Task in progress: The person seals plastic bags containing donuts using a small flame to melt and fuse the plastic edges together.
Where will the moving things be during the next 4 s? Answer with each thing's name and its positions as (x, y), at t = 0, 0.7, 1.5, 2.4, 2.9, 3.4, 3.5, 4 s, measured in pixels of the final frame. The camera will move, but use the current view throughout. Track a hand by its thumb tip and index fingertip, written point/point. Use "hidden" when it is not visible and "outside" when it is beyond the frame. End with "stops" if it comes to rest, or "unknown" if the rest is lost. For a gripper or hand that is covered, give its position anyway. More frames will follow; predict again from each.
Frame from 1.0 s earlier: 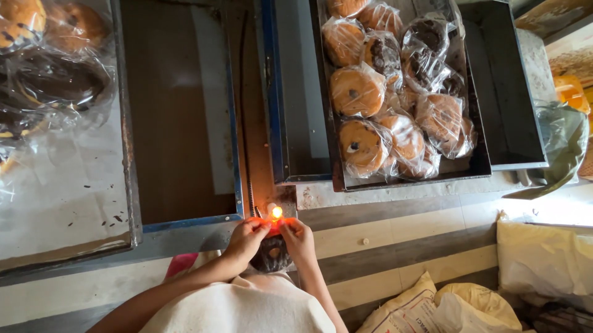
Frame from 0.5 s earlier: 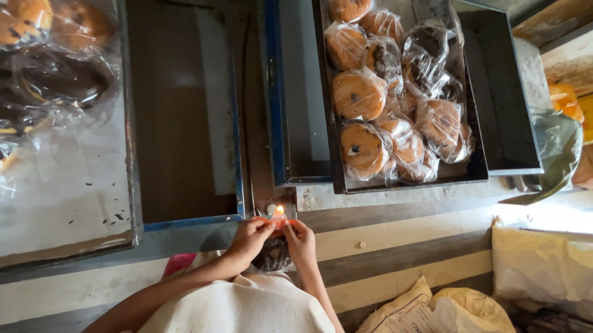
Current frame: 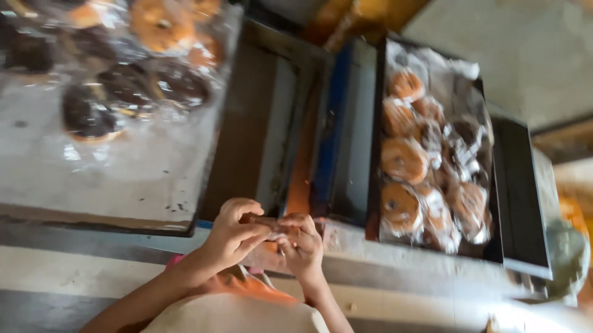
chocolate donut in clear plastic bag: (265, 231) (227, 215) (357, 217) (459, 176) stops
chocolate donut in clear plastic bag: (126, 88) (126, 88) (126, 88) (126, 88) (128, 88) (185, 186) (224, 216) (277, 249)
left hand: (266, 236)/(266, 231) (231, 250)/(229, 246) (207, 226)/(206, 202) (145, 125)/(120, 93) (138, 112)/(130, 111) (185, 138)/(177, 140) (224, 175)/(214, 175) (273, 219)/(274, 219)
right hand: (275, 237)/(280, 234) (240, 232)/(250, 226) (351, 221)/(351, 202) unknown

